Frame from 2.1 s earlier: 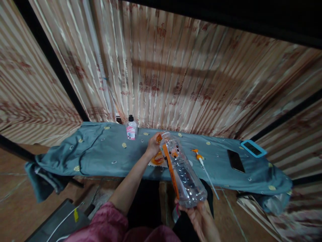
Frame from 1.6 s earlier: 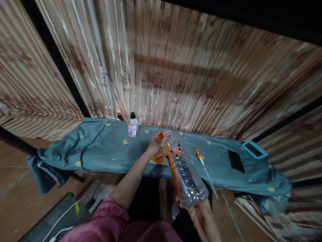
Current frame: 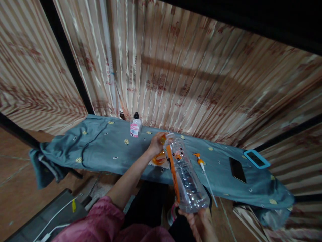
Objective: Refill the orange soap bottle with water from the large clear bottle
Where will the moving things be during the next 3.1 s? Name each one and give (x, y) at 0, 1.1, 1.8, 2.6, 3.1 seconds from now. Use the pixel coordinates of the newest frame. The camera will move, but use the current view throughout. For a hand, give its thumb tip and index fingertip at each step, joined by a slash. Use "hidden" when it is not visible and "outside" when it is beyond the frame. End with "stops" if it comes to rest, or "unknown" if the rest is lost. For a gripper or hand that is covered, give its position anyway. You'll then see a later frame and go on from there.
right hand: (200, 207)/(194, 193) (201, 208)/(194, 197) (200, 207)/(192, 196) (199, 207)/(193, 194) (199, 207)/(196, 187)

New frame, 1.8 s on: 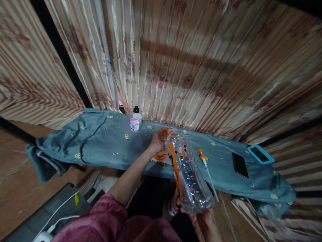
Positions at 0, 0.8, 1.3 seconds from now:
right hand: (204, 208)/(195, 195) (203, 209)/(197, 193) (203, 208)/(199, 185)

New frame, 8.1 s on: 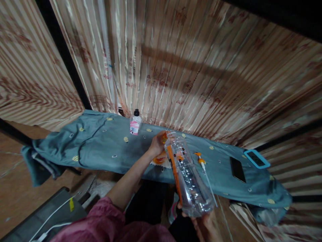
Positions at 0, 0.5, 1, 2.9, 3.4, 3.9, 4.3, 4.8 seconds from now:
right hand: (204, 214)/(195, 198) (204, 213)/(196, 198) (204, 212)/(196, 196) (199, 216)/(196, 188) (201, 216)/(194, 195) stops

